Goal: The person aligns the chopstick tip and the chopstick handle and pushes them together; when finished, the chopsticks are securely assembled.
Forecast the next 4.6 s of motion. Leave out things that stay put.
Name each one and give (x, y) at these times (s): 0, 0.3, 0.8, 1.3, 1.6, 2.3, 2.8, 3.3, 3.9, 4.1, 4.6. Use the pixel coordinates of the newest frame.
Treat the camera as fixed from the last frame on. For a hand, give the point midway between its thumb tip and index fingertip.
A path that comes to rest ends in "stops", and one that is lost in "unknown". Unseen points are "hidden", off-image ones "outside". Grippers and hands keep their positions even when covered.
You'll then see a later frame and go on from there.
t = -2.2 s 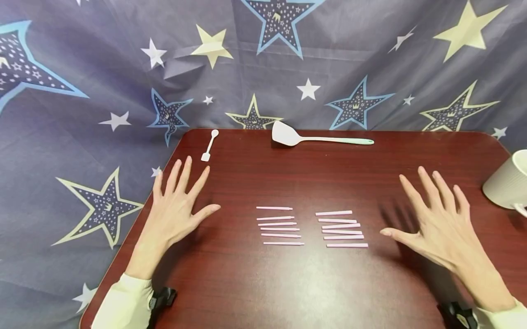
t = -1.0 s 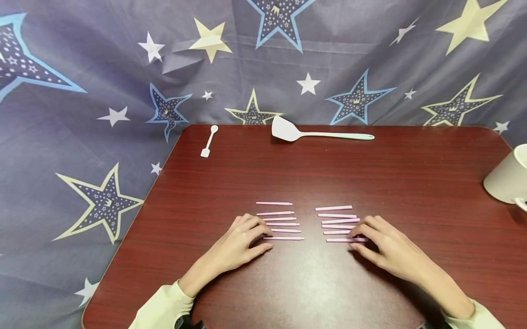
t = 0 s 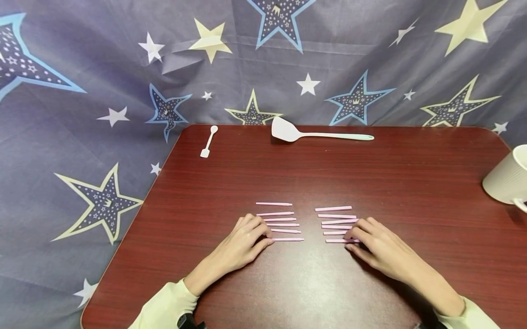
pink chopstick tip: (283, 239) (284, 241) (284, 240) (282, 231) (282, 221) (292, 194) (294, 194) (293, 195) (294, 197) (293, 192) (301, 183)
pink chopstick handle: (344, 241) (344, 241) (344, 242) (346, 233) (346, 227) (339, 206) (339, 208) (336, 210) (332, 214) (325, 218) (313, 224)
left hand: (267, 239) (267, 239) (266, 238) (263, 231) (262, 223) (271, 190) (273, 188) (271, 191) (274, 191) (278, 182) (296, 170)
right hand: (340, 242) (341, 242) (341, 242) (344, 235) (344, 227) (333, 208) (332, 208) (331, 211) (324, 215) (319, 221) (306, 226)

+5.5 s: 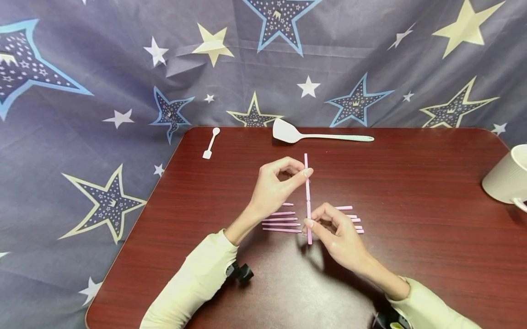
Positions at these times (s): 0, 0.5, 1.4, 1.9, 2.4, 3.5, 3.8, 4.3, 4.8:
pink chopstick tip: (307, 180) (307, 181) (307, 180) (308, 181) (302, 175) (299, 167) (298, 160) stops
pink chopstick handle: (310, 223) (307, 225) (306, 225) (307, 226) (301, 217) (298, 206) (296, 197) (298, 188) (297, 185)
left hand: (304, 173) (302, 175) (303, 176) (305, 175) (298, 160) (296, 151) (294, 146) (292, 141) (287, 143)
right hand: (302, 222) (300, 223) (299, 223) (299, 222) (293, 233) (292, 219) (292, 210) (295, 200) (297, 198)

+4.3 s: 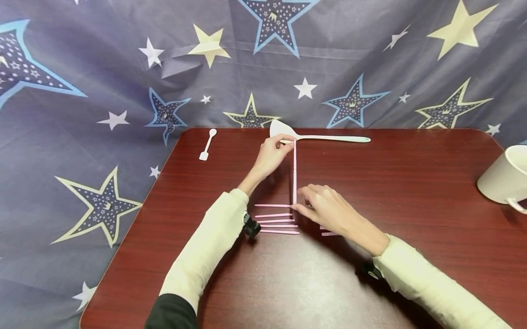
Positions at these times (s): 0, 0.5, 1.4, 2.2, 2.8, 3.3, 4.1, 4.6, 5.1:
left hand: (289, 142) (284, 145) (284, 153) (283, 154) (275, 156) (269, 187) (269, 230) (267, 235) (266, 236)
right hand: (292, 202) (294, 200) (294, 197) (295, 197) (317, 197) (337, 214) (343, 233) (340, 236) (341, 238)

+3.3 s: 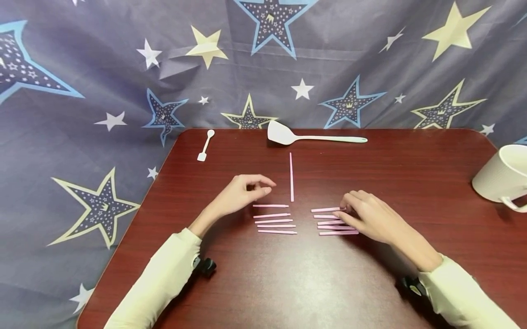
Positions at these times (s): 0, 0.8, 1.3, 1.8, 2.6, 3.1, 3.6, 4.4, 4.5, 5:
pink chopstick tip: (278, 232) (278, 232) (278, 232) (276, 235) (274, 236) (274, 236) (274, 233) (275, 221) (275, 219) (278, 217)
pink chopstick handle: (339, 233) (339, 233) (339, 233) (337, 234) (337, 234) (336, 233) (335, 232) (332, 224) (332, 222) (328, 218)
left hand: (267, 188) (267, 230) (265, 235) (264, 236) (261, 235) (261, 235) (261, 232) (260, 221) (260, 220) (262, 217)
right hand: (334, 213) (340, 233) (338, 236) (338, 237) (336, 236) (336, 236) (338, 235) (334, 228) (333, 226) (329, 221)

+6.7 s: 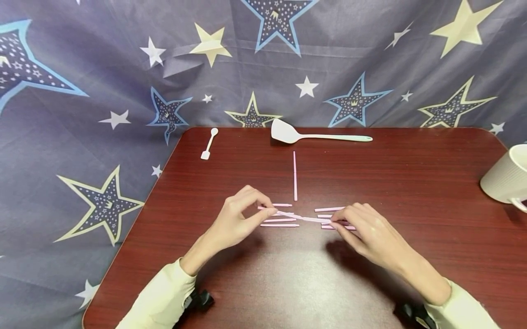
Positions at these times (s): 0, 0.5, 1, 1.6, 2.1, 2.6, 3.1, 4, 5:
pink chopstick tip: (281, 213) (283, 192) (304, 183) (308, 183) (309, 183) (310, 185) (301, 179) (301, 179) (303, 164)
pink chopstick handle: (327, 221) (316, 224) (308, 226) (306, 227) (306, 228) (306, 229) (302, 222) (300, 220) (305, 197)
left hand: (269, 210) (272, 181) (300, 170) (306, 171) (306, 173) (308, 173) (300, 159) (299, 157) (296, 143)
right hand: (326, 223) (313, 228) (301, 234) (299, 232) (300, 233) (300, 232) (296, 236) (294, 235) (301, 212)

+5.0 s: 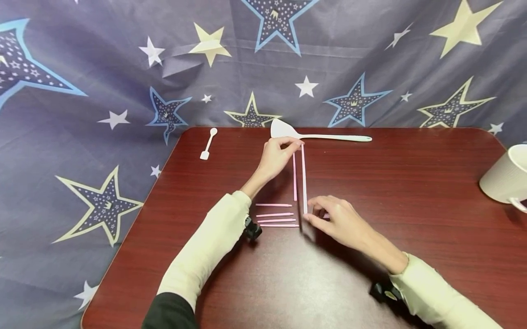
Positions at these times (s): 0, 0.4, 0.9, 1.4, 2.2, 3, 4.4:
pink chopstick handle: (305, 197) (303, 191) stops
left hand: (296, 143) (294, 144) (295, 143) (292, 149) (294, 150) (293, 148) (261, 199)
right hand: (301, 212) (299, 204) (300, 199) (300, 199) (300, 199) (299, 197) (341, 218)

